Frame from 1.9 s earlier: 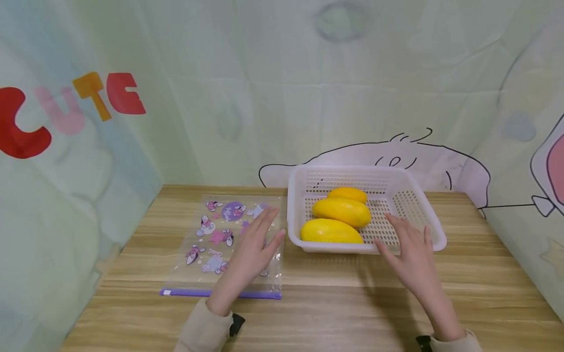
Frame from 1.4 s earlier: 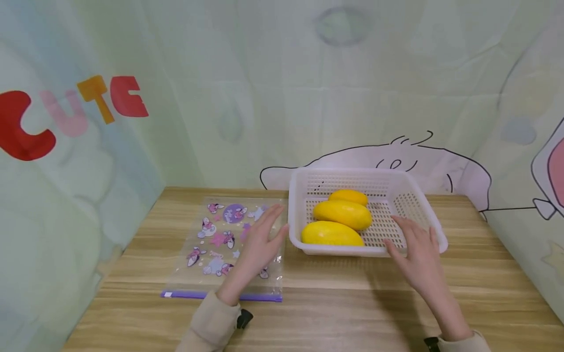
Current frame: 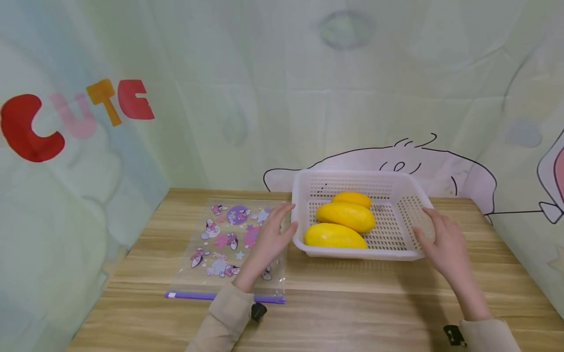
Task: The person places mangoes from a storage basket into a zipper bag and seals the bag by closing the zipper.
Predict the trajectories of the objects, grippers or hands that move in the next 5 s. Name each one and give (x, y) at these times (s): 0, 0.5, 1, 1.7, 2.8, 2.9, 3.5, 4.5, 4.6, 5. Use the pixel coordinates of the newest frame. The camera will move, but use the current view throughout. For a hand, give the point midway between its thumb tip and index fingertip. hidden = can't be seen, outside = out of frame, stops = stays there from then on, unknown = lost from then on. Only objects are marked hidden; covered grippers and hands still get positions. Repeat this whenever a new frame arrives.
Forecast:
right hand: (407, 217) (408, 213) (410, 210) (420, 212) (420, 214) (420, 214) (420, 214) (424, 217) stops

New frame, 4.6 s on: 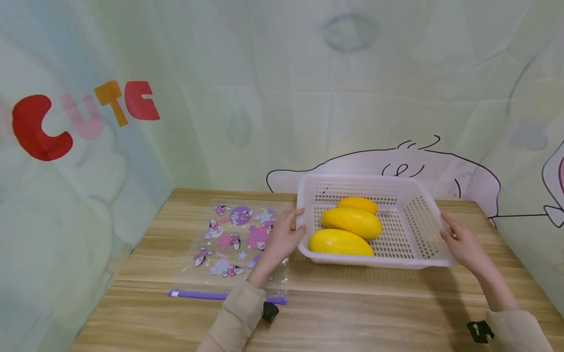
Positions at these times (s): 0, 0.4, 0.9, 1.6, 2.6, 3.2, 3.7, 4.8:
white plastic basket with mangoes: (375, 220) (377, 222) (378, 223) (379, 225) (380, 230) stops
left hand: (295, 216) (297, 218) (297, 221) (298, 223) (300, 229) (300, 233) (300, 233) (287, 231)
right hand: (427, 220) (430, 223) (431, 224) (433, 226) (437, 230) stops

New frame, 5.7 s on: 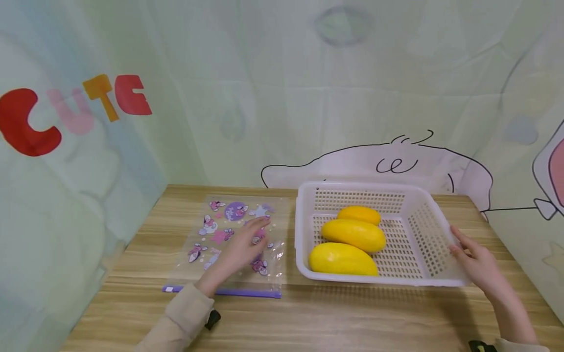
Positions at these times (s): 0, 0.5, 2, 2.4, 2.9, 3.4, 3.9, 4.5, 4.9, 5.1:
left hand: (259, 228) (252, 231) (244, 236) unknown

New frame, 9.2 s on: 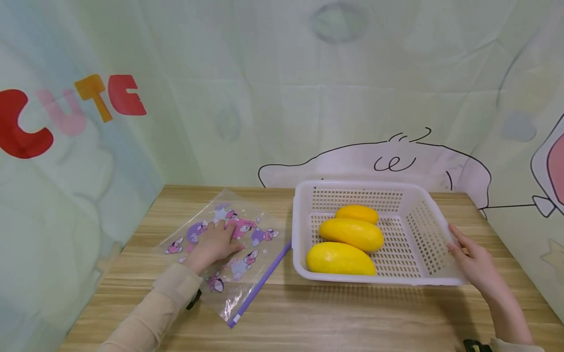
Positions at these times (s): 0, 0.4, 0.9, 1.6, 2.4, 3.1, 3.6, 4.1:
left hand: (230, 233) (229, 233) (229, 233) (228, 232) (225, 231) (230, 230) (245, 234) (260, 234)

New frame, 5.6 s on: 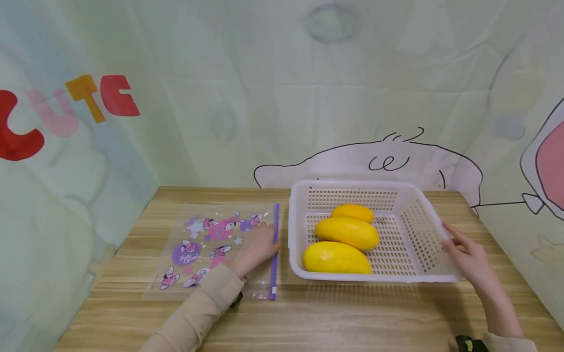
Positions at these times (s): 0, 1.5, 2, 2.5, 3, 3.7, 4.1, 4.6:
clear cartoon-print bag with purple zipper: (218, 250) (217, 249) (217, 247) (218, 244) (222, 241) (228, 242) stops
left hand: (266, 238) (260, 234) (257, 231) (252, 226) stops
right hand: (430, 230) (394, 224) (378, 222) (361, 221) (342, 222) (311, 226) (294, 222) (276, 218)

